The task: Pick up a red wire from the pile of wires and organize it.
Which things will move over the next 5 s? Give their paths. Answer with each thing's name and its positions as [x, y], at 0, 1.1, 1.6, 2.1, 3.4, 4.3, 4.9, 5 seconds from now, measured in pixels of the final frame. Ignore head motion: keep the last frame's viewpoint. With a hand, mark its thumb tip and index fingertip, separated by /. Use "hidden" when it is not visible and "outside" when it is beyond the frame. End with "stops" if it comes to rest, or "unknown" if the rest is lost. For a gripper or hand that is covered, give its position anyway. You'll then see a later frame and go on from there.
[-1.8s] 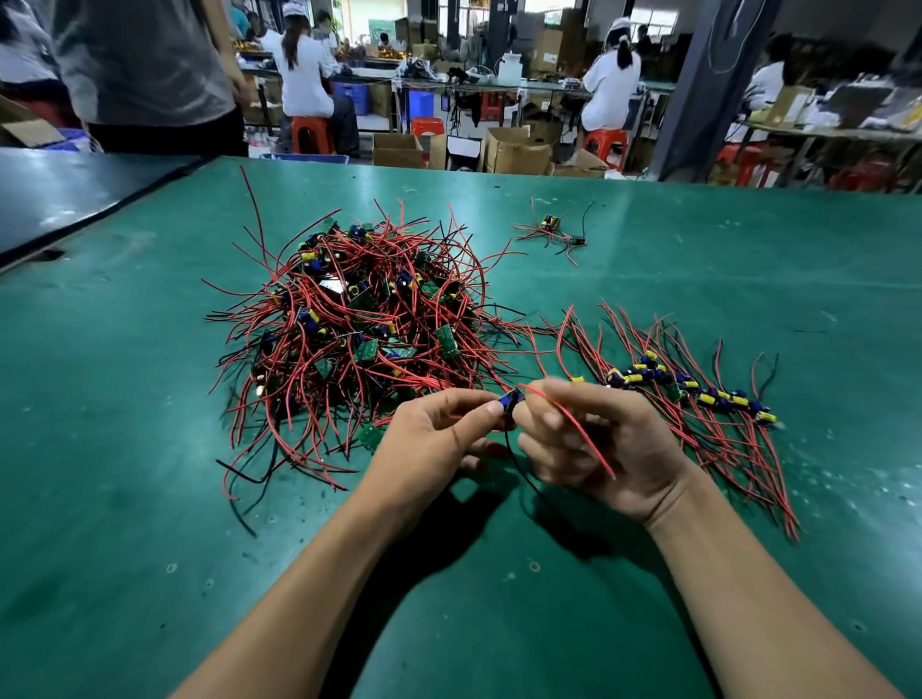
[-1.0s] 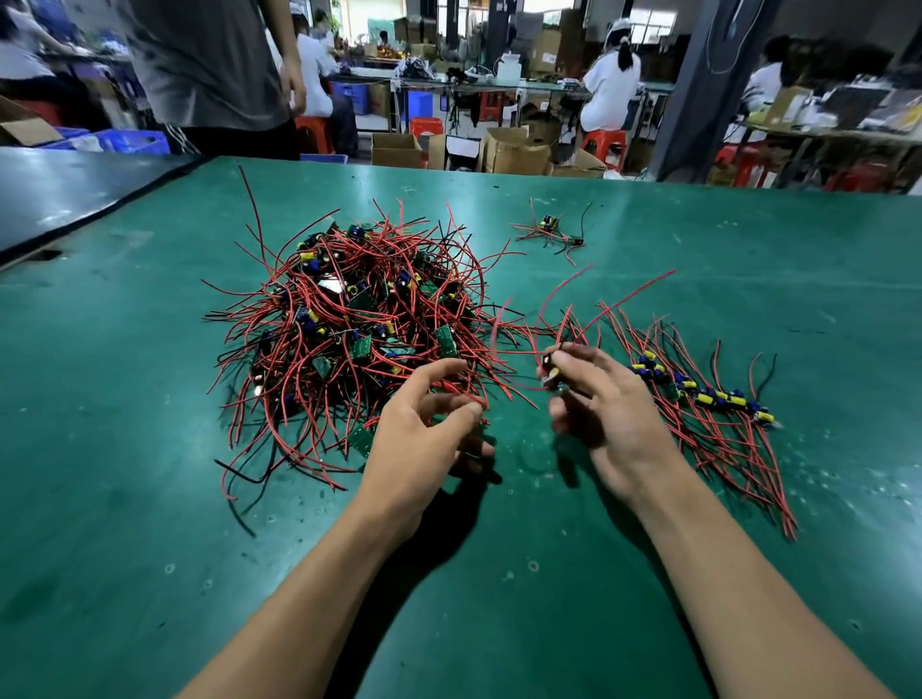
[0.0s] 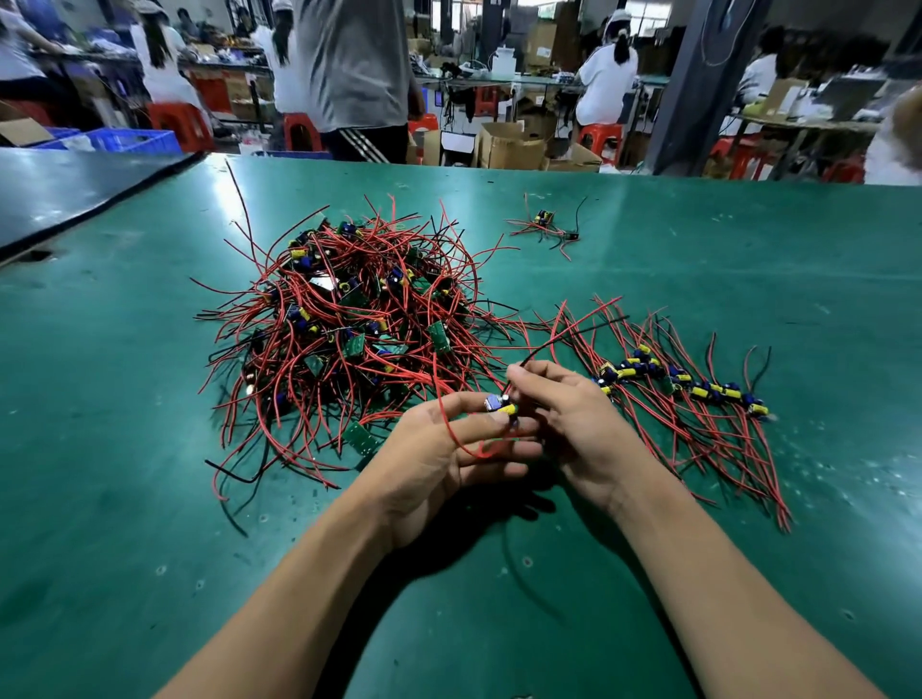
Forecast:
small circuit board with red and black wires: [501, 406] [513, 400] [493, 442] [495, 455] [492, 461] [496, 464] [491, 454] [490, 438]
left hand: [515, 426]/[511, 411] [516, 438]/[505, 425] [502, 416]/[510, 419] [514, 433]/[519, 444] [514, 427]/[520, 455] [515, 431]/[521, 458] [509, 412]/[519, 438] [501, 396]/[515, 419]
right hand: [502, 369]/[513, 378] [510, 364]/[528, 385] [494, 379]/[511, 400] [500, 377]/[533, 409] [547, 348]/[544, 372] [558, 347]/[553, 361] [572, 321]/[530, 357] [560, 322]/[517, 364]

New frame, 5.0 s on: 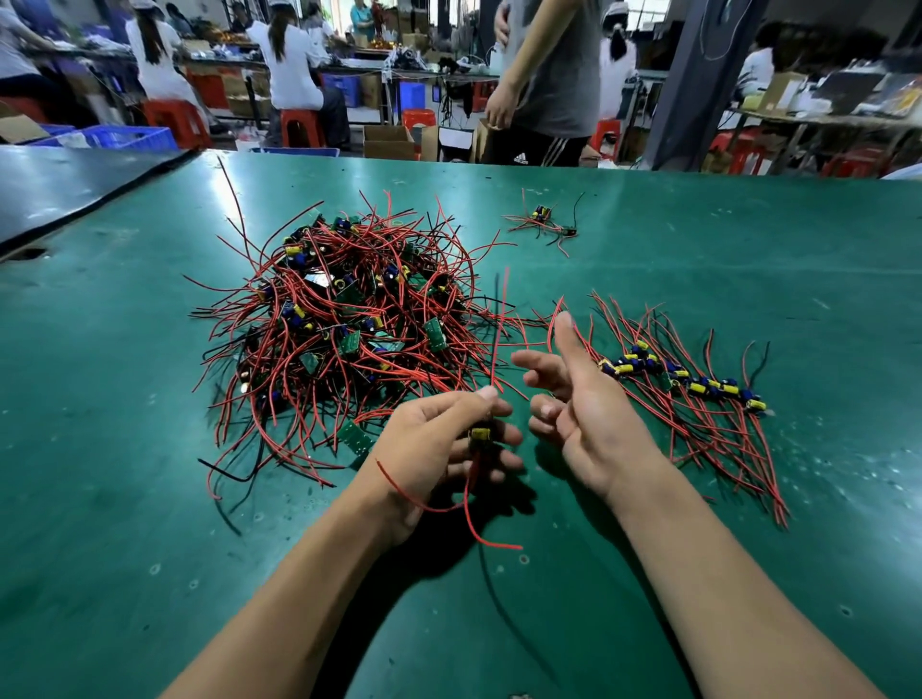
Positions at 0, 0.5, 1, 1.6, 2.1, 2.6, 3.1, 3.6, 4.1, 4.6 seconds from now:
small circuit board with red and black wires: [484, 435] [445, 392] [486, 373] [505, 431] [500, 457] [495, 443] [491, 447] [500, 461] [489, 460] [484, 447]
left hand: [495, 393]/[509, 416] [447, 348]/[442, 357] [487, 409]/[487, 381] [498, 414]/[522, 421] [502, 432]/[518, 436] [496, 414]/[508, 419] [498, 414]/[511, 422] [510, 430]/[521, 444] [502, 420]/[515, 437] [492, 413]/[493, 436]
right hand: [555, 318]/[511, 360] [440, 419]/[460, 427] [496, 366]/[510, 385] [495, 387]/[522, 400] [500, 384]/[497, 396] [488, 399]/[503, 399] [487, 403]/[477, 402] [526, 349]/[554, 363] [498, 363]/[500, 386] [489, 373]/[485, 406]

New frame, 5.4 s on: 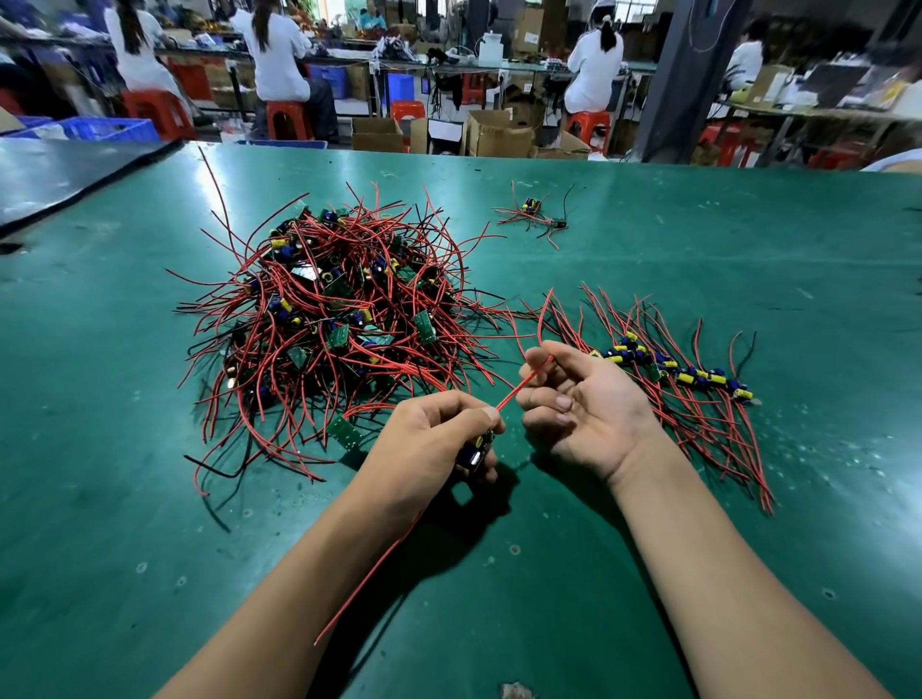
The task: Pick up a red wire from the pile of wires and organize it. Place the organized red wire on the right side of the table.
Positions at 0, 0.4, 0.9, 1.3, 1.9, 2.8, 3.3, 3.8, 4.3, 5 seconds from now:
small circuit board with red and black wires: [474, 451] [467, 439] [462, 436] [468, 437] [462, 444] [472, 434] [510, 385] [568, 379] stops
small circuit board with red and black wires: [343, 432] [343, 432] [343, 432] [343, 432] [343, 432] [343, 432] [343, 432] [338, 430] [332, 428] [466, 426]
left hand: [491, 412]/[497, 432] [478, 407]/[487, 425] [481, 406]/[487, 425] [486, 418]/[489, 438] [485, 411]/[494, 431] [470, 387]/[491, 411] [467, 380]/[484, 377] [414, 407]/[408, 375] [439, 425]/[440, 415] [482, 402]/[494, 388]
right hand: [535, 342]/[527, 359] [483, 360]/[460, 384] [474, 377]/[488, 425] [504, 387]/[485, 406] [542, 330]/[535, 357] [576, 305]/[508, 356] [490, 379]/[506, 364] [466, 400]/[468, 397] [474, 416]/[464, 402] [438, 434]/[447, 442]

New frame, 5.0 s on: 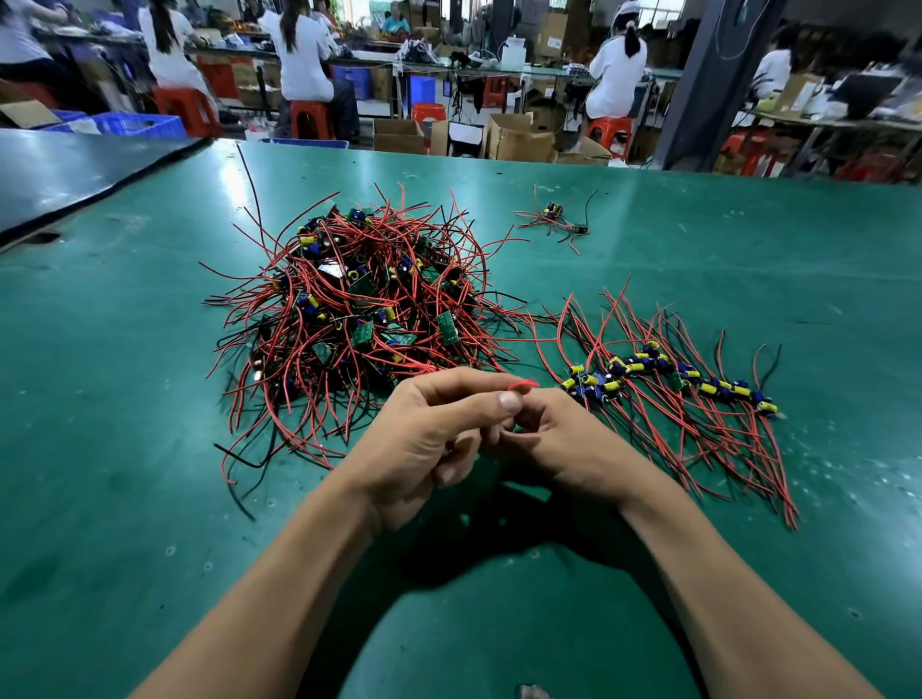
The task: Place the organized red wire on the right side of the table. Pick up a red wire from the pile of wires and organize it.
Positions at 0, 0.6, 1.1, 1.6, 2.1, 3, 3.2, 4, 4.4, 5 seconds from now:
small circuit board with red and black wires: [497, 428] [549, 367] [543, 380] [526, 403] [527, 410] [496, 430] [501, 440] [489, 432] [483, 444] [484, 447]
left hand: [512, 405]/[523, 392] [482, 369]/[497, 387] [498, 375]/[527, 410] [521, 415]/[520, 412] [527, 453]/[530, 416] [495, 406]/[501, 403] [502, 411]/[504, 410] [504, 408]/[516, 423] [499, 409]/[511, 428] [502, 411]/[505, 435]
right hand: [464, 435]/[473, 444] [549, 337]/[527, 344] [546, 337]/[546, 363] [522, 352]/[514, 381] [525, 349]/[501, 372] [506, 365]/[494, 379] [502, 370]/[483, 382] [517, 350]/[518, 365] [486, 384]/[483, 397] [516, 355]/[499, 385]

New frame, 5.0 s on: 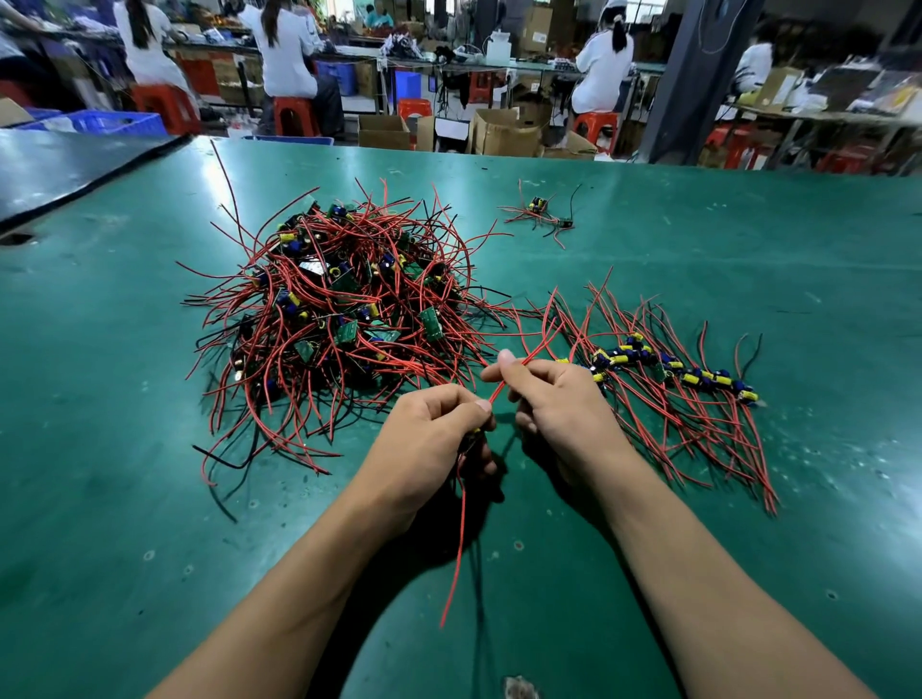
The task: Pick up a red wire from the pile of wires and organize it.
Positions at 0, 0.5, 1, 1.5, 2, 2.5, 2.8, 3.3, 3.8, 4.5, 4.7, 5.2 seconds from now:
small circuit board with red and black wires: [470, 441] [472, 450] [470, 447] [478, 463] [459, 375] [484, 365] [490, 395] [504, 432] [501, 426] [503, 454] [506, 457] [487, 434]
left hand: [488, 405]/[490, 429] [493, 414]/[496, 437] [487, 409]/[493, 431] [507, 425]/[512, 447] [451, 348]/[456, 354] [461, 387]/[462, 356] [479, 364]/[501, 390] [516, 418]/[499, 410] [500, 405]/[506, 408] [506, 429]/[511, 437] [511, 436]/[515, 446] [489, 411]/[499, 422]
right hand: [501, 350]/[484, 379] [555, 321]/[537, 369] [488, 359]/[483, 391] [556, 336]/[560, 357] [469, 394]/[468, 396] [499, 348]/[500, 385] [491, 375]/[505, 408] [496, 355]/[491, 389] [486, 359]/[471, 393] [506, 357]/[492, 389] [522, 347]/[514, 381] [473, 382]/[460, 401]

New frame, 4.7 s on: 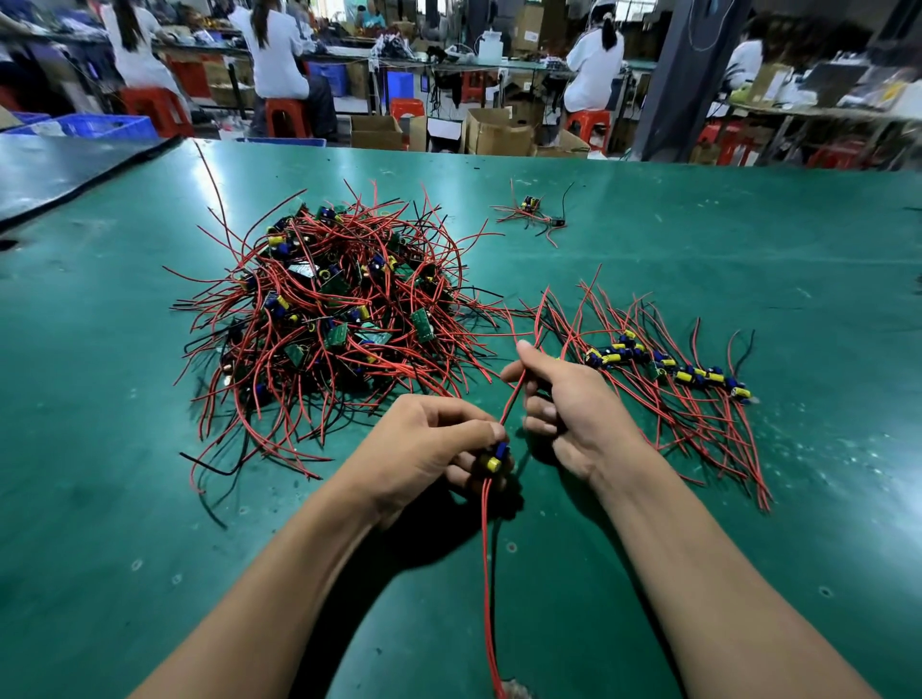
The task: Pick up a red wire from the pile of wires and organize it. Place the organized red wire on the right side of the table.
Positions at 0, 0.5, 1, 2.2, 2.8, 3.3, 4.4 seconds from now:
small circuit board with red and black wires: [496, 457] [477, 434] [483, 459] [502, 387] [546, 398] [583, 408] hidden
small circuit board with red and black wires: [422, 324] [422, 324] [422, 324] [422, 324] [422, 324] [419, 323] [453, 401]
left hand: [500, 436]/[505, 446] [479, 411]/[489, 422] [500, 434]/[506, 451] [441, 352]/[488, 370] [431, 368]/[435, 391] [431, 369]/[444, 401] [452, 363]/[475, 377]
right hand: [512, 346]/[503, 381] [462, 382]/[449, 402] [528, 334]/[516, 364] [494, 384]/[498, 370] [485, 383]/[490, 377] [427, 324]/[447, 314] [459, 399]/[463, 398]

